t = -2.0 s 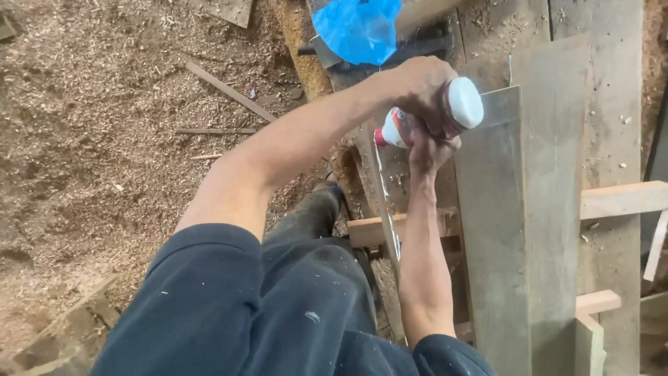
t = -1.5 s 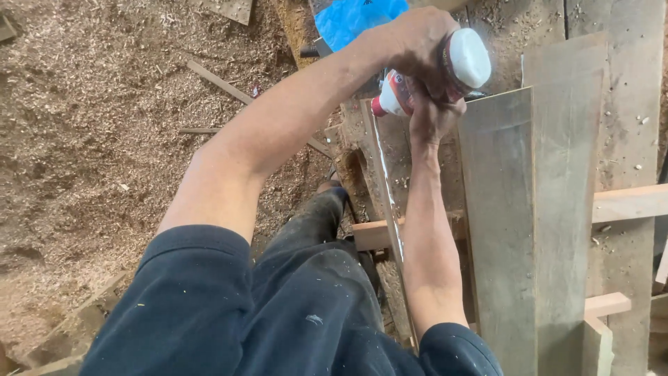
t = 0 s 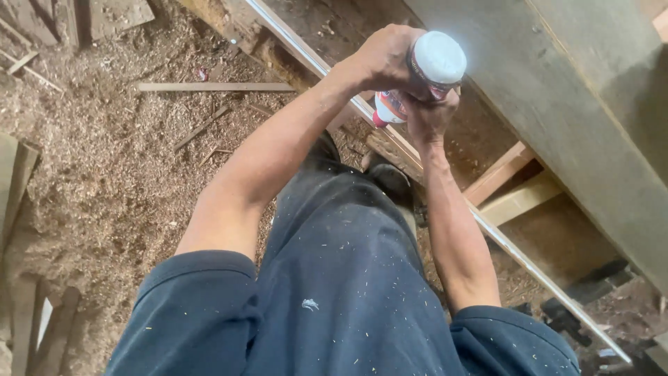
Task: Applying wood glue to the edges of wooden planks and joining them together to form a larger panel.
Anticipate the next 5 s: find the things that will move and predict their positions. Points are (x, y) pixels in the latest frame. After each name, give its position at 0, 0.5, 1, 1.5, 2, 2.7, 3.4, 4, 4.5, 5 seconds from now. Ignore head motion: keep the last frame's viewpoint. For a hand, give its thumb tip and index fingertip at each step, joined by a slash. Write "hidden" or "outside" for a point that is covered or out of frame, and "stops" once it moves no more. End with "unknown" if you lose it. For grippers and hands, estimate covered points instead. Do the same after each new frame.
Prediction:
white glue bottle with red cap and label: (416, 82) (483, 158) (535, 217) (512, 182) (544, 219) (557, 194) outside outside outside outside
left hand: (426, 93)/(428, 58) (492, 169)/(503, 137) (541, 227)/(556, 196) (522, 194)/(531, 162) (555, 233)/(565, 191) (377, 149)/(375, 131) outside outside outside outside
right hand: (399, 81)/(424, 62) (472, 150)/(494, 140) (520, 210)/(540, 207) (499, 180)/(516, 174) (531, 212)/(545, 213) (570, 182)/(550, 174) outside outside outside outside

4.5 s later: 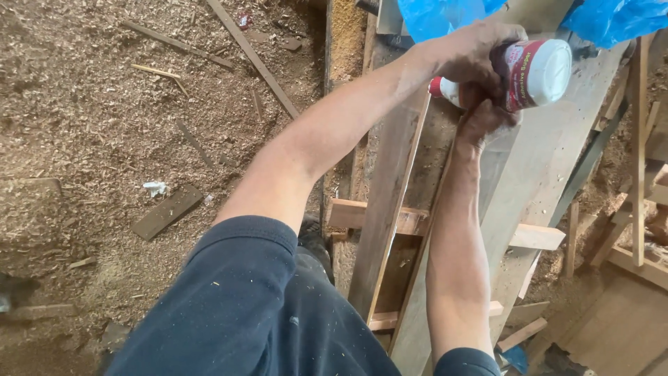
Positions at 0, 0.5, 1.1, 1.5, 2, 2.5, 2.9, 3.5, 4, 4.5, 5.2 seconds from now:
white glue bottle with red cap and label: (501, 80) (496, 91) (489, 115) (479, 136) (470, 158) (463, 184) (458, 206) (448, 231) (439, 255) (427, 289) (416, 309)
left hand: (501, 96)/(523, 57) (492, 106)/(515, 69) (486, 131)/(509, 96) (477, 146)/(495, 119) (474, 173)/(489, 140) (466, 202)/(481, 172) (461, 221)/(477, 193) (451, 252)/(467, 227) (441, 276)/(458, 251) (430, 305)/(440, 279) (412, 320)/(430, 303)
right hand: (483, 99)/(503, 75) (481, 111)/(496, 89) (477, 130)/(495, 109) (470, 151)/(486, 130) (459, 149)/(475, 152) (441, 176)/(458, 178) (435, 197)/(451, 198) (425, 227)/(439, 229) (415, 251)/(427, 253) (425, 291)/(426, 284) (412, 296)/(417, 301)

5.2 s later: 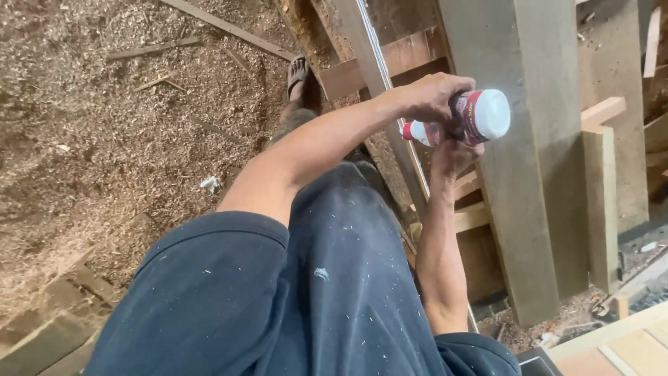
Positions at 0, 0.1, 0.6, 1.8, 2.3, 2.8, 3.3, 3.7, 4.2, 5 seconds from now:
white glue bottle with red cap and label: (457, 122) (459, 128) (473, 156) (511, 227) (522, 164) (516, 157) (504, 77) (504, 89) (513, 210) (488, 221)
left hand: (457, 134)/(470, 103) (458, 139)/(466, 111) (467, 164)/(479, 139) (338, 56)/(366, 25) (382, 157)/(420, 155) (335, 42)/outside outside (319, 14)/outside (323, 18)/outside outside
right hand: (444, 111)/(456, 116) (447, 118)/(463, 117) (458, 142)/(478, 142) (519, 227)/(507, 212) (533, 165)/(517, 152) (527, 153)/(512, 145) (525, 73)/(497, 75) (523, 86)/(494, 84) (528, 216)/(515, 202) (503, 227)/(492, 203)

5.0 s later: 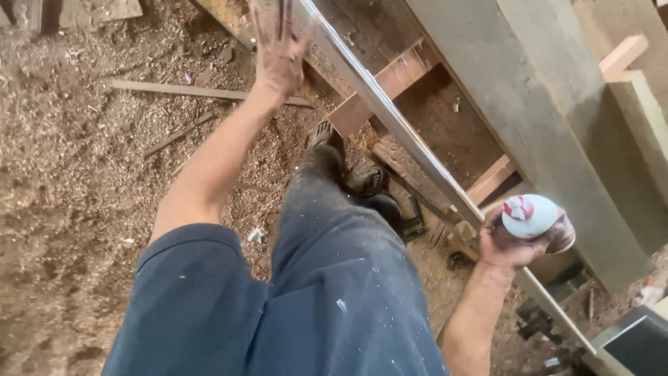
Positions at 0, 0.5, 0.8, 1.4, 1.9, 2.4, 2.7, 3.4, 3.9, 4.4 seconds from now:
white glue bottle with red cap and label: (536, 221) (535, 257) (507, 167) (470, 143) (471, 123) (450, 139) (458, 123) (462, 123) (464, 126) (481, 146)
left hand: (282, 49)/(318, 9) (410, 164)/(455, 158) (463, 145)/(480, 90) (486, 154)/(516, 87) (470, 153)/(490, 98) (452, 149)/(470, 113) (454, 145)/(476, 111) (461, 142)/(486, 103) (459, 145)/(484, 109) (474, 168)/(499, 135)
right hand: (555, 226)/(535, 202) (547, 255)/(545, 240) (493, 159)/(512, 158) (443, 132)/(476, 119) (432, 142)/(454, 129) (450, 130)/(453, 123) (457, 116)/(458, 111) (458, 125)/(469, 103) (455, 126)/(468, 104) (485, 161)/(491, 127)

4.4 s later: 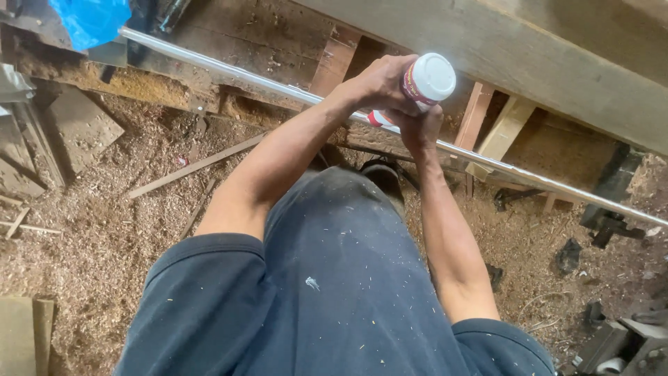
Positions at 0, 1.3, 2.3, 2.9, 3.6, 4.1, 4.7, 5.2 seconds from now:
white glue bottle with red cap and label: (413, 92) (507, 133) (576, 159) (596, 171) (602, 184) (615, 187) (642, 197) (663, 205)
left hand: (418, 115)/(425, 73) (508, 153)/(531, 113) (575, 177)/(592, 145) (596, 189)/(620, 161) (598, 196)/(629, 174) (614, 203)/(641, 179) (636, 211)/outside (657, 217)/outside
right hand: (418, 105)/(415, 70) (474, 135)/(496, 130) (548, 159)/(566, 151) (566, 169)/(583, 166) (572, 176)/(587, 175) (587, 186)/(604, 183) (614, 192)/(628, 191) (638, 199)/(650, 198)

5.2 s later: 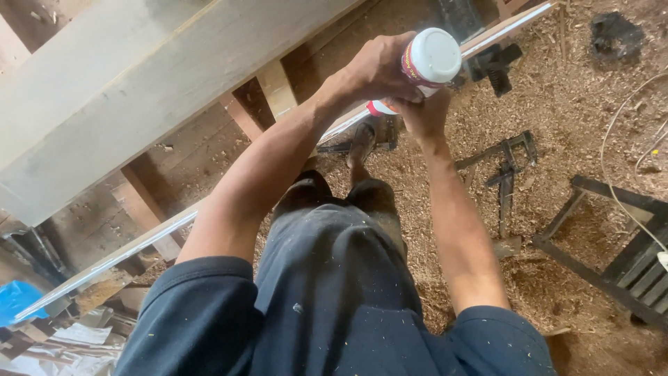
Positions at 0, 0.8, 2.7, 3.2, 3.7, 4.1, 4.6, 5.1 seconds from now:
white glue bottle with red cap and label: (416, 73) (479, 44) outside outside outside (636, 85) (609, 107) outside
left hand: (416, 96)/(427, 40) (474, 71)/(493, 10) unknown
right hand: (387, 92)/(408, 71) (443, 57)/(470, 32) outside outside outside (662, 86)/(621, 75) (639, 116)/(587, 103) outside

